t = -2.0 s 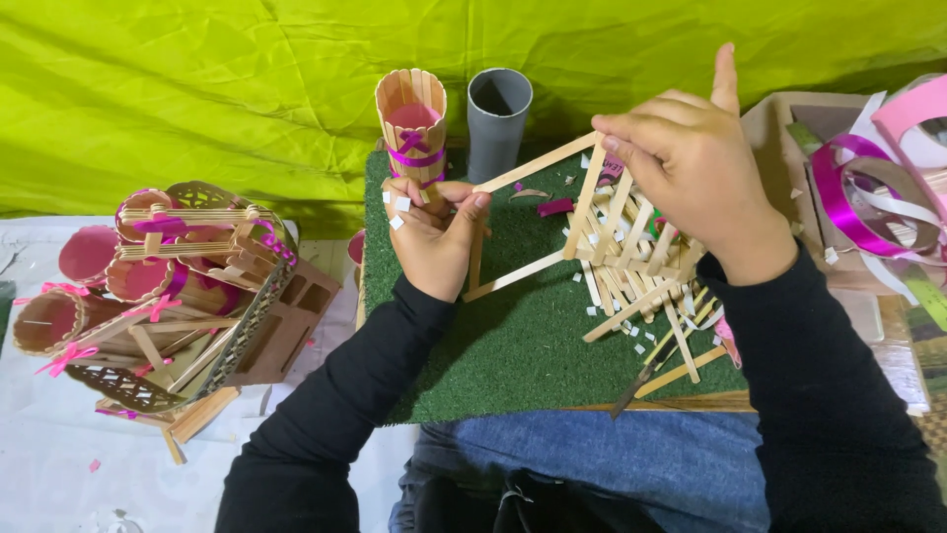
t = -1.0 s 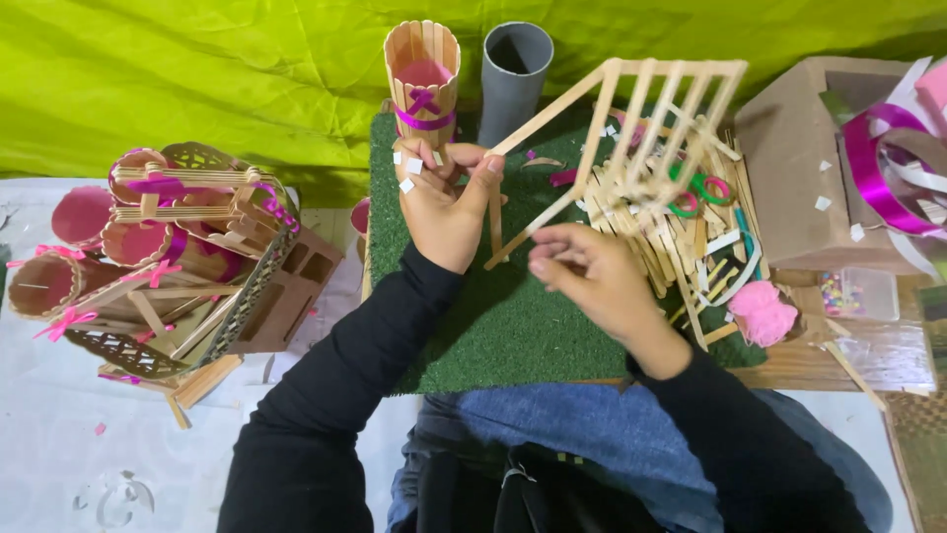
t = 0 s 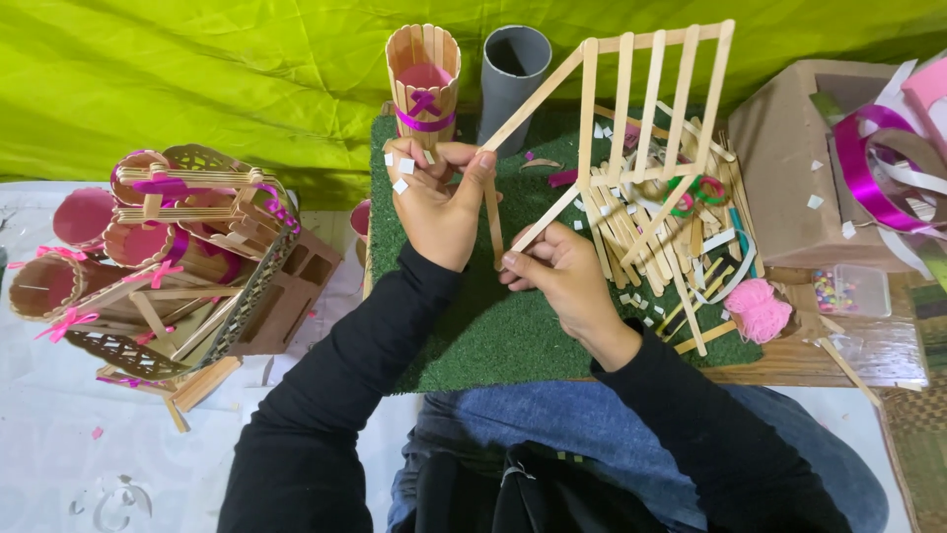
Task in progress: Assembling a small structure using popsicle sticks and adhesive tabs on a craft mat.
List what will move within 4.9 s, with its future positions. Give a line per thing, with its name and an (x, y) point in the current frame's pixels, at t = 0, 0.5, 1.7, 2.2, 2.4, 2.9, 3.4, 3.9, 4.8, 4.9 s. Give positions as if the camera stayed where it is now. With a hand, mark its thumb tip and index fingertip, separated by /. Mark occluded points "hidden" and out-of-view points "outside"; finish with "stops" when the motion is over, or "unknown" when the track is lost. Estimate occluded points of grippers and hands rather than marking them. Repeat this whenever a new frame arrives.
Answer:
popsicle stick frame structure: (592, 130) (587, 124) (588, 100) (584, 92) (615, 106) (671, 129) (665, 138) (642, 146) (632, 133) (631, 132)
left hand: (484, 149)/(433, 159) (480, 148)/(429, 159) (477, 147)/(424, 161) (467, 141)/(417, 157) (495, 158)/(443, 170) (540, 186)/(492, 185) (540, 199)/(490, 182) (521, 187)/(476, 174) (510, 184)/(457, 173) (509, 183)/(454, 174)
right hand: (504, 255)/(511, 244) (509, 251)/(516, 236) (523, 244)/(549, 221) (650, 246)/(668, 227) (821, 109)/(826, 74) (779, 105)/(796, 86) (761, 112)/(780, 94) (726, 125)/(741, 106) stops

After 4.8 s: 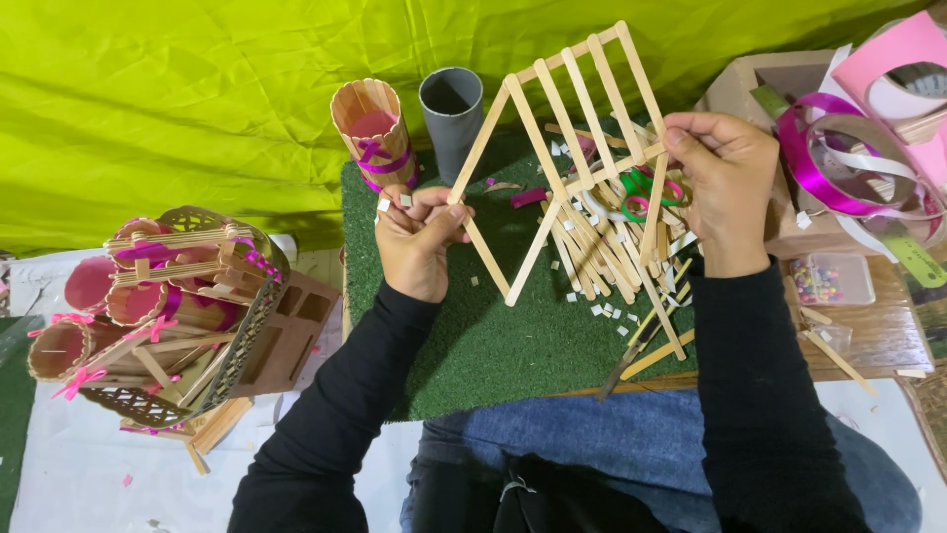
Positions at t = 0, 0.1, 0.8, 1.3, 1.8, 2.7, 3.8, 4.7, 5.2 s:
popsicle stick frame structure: (553, 154) (552, 153) (544, 155) (552, 160) (531, 213) (491, 268) (451, 278) stops
left hand: (460, 211)/(409, 207) (459, 211)/(406, 208) (453, 201)/(395, 203) (461, 205)/(409, 193) (469, 215)/(432, 189) (379, 218)/(331, 197) (376, 350)/(338, 337) (390, 315)/(355, 293) (394, 317)/(369, 288)
right hand: (662, 132)/(671, 113) (662, 133)/(671, 114) (654, 132)/(664, 115) (668, 133)/(674, 116) (626, 171)/(625, 151) (586, 221)/(580, 205) (538, 233)/(538, 232) (559, 241)/(556, 240) (519, 231)/(517, 211)

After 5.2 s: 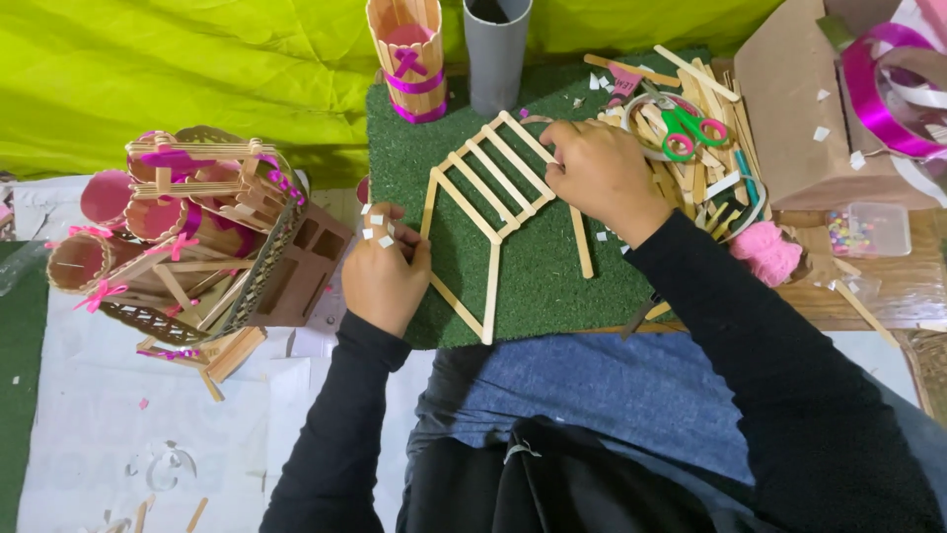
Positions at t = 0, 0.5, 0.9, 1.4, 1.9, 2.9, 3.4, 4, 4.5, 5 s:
popsicle stick frame structure: (481, 216) (461, 220) (458, 217) (463, 214) stops
pale popsicle stick: hidden hidden hidden hidden hidden hidden hidden (600, 182) (586, 192) (585, 197)
left hand: (422, 249)/(399, 217) (423, 276)/(392, 250) (428, 270)/(400, 250) (432, 254)/(413, 238) (480, 273)/(455, 224) (427, 244)/(391, 198) (523, 185)/(493, 139) (511, 191)/(506, 162) stops
right hand: (553, 170)/(552, 148) (514, 144)/(514, 139) (511, 134)/(511, 142) (646, 200)/(643, 195) (570, 215)/(569, 198) (683, 213)/(683, 207) (648, 197)/(659, 201) (648, 214)/(650, 219) (628, 221)/(633, 218) (644, 212)/(650, 204)

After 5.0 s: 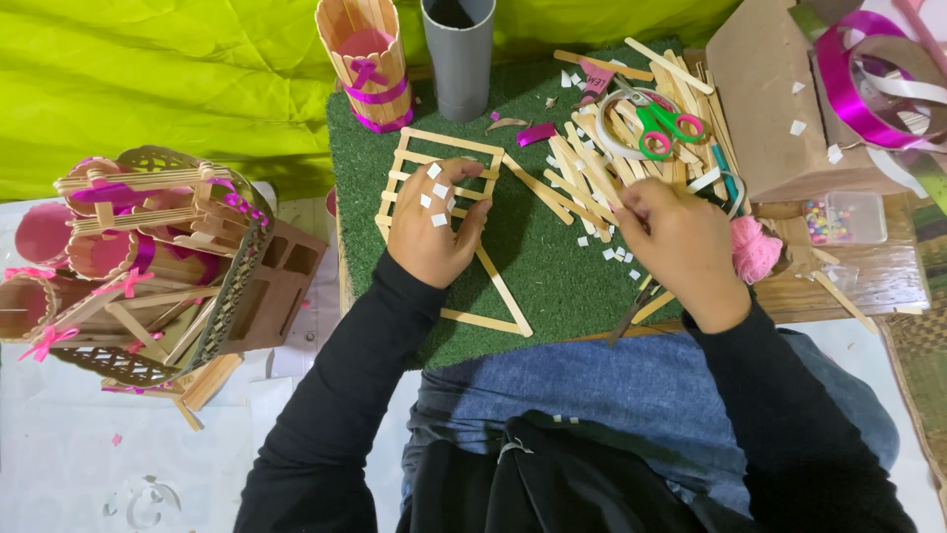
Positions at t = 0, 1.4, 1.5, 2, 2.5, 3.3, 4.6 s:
pale popsicle stick: (565, 203) (565, 203) (565, 203) (563, 196) (591, 198) (591, 198) hidden
darker popsicle stick: hidden hidden hidden hidden (604, 204) (594, 275) (652, 110)
left hand: (484, 197)/(473, 174) (475, 191)/(461, 165) (474, 190)/(458, 163) (463, 182)/(446, 158) (465, 216)/(454, 182) (546, 326)/(524, 309) (529, 326)/(502, 318)
right hand: (623, 212)/(628, 203) (579, 229)/(579, 216) (578, 224)/(577, 216) (589, 204)/(593, 213) (615, 232)/(607, 177) (594, 272)/(592, 261) (591, 185)/(600, 197)

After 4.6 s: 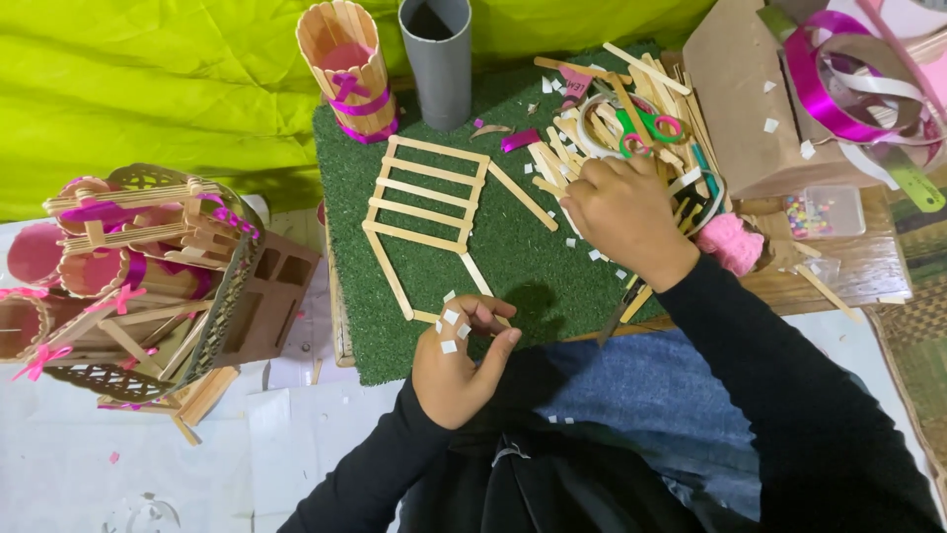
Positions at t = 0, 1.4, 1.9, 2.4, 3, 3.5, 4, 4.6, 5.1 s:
light wooden popsicle stick: hidden (568, 281) (548, 268) (546, 269) (544, 268) (541, 274) (539, 268) (540, 264) (557, 257)
left hand: (516, 330)/(489, 323) (550, 332)/(523, 320) (541, 320)/(519, 323) (539, 324)/(518, 321) (539, 319)/(520, 316) (505, 319)/(486, 326) (510, 338)/(491, 334) (516, 327)/(501, 323) (519, 325)/(502, 323)
right hand: (574, 189)/(583, 201) (570, 285)/(584, 259) (551, 265)/(556, 241) (549, 268)/(550, 247) (547, 259)/(551, 249) (548, 268)/(548, 259) (543, 297)/(535, 287) (538, 301)/(529, 298) (550, 297)/(542, 294)

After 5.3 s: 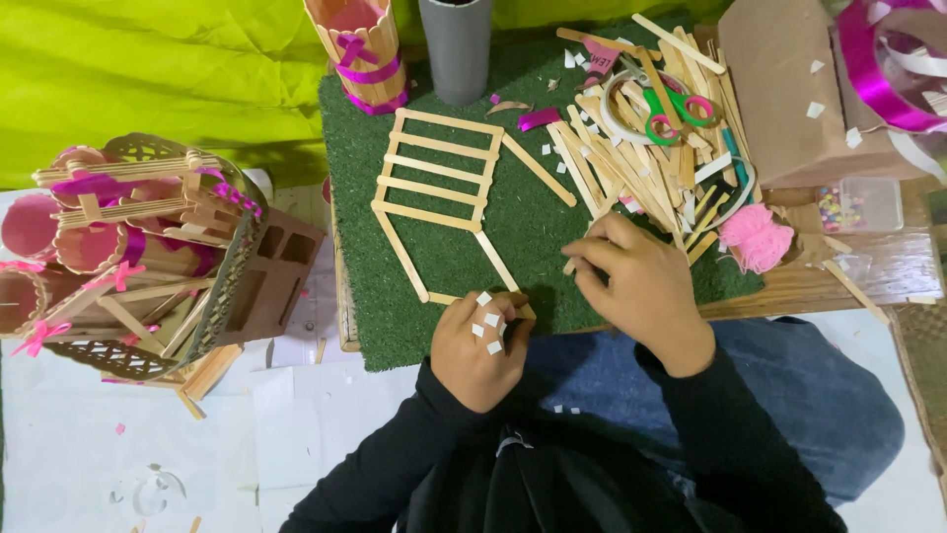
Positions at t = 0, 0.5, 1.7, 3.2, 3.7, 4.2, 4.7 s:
light wooden popsicle stick: (592, 231) (578, 253) (578, 253) (589, 242) (555, 259) stops
left hand: (526, 317)/(511, 316) (527, 320)/(515, 316) (494, 144)/(483, 96) (502, 154)/(487, 129) (512, 311)/(496, 277) (525, 339)/(516, 310) (528, 330)/(512, 305)
right hand: (578, 262)/(570, 258) (563, 204)/(574, 201) (556, 210)/(561, 202) (600, 250)/(581, 249) (561, 272)/(545, 277) (554, 278)/(543, 287) (562, 278)/(551, 286)

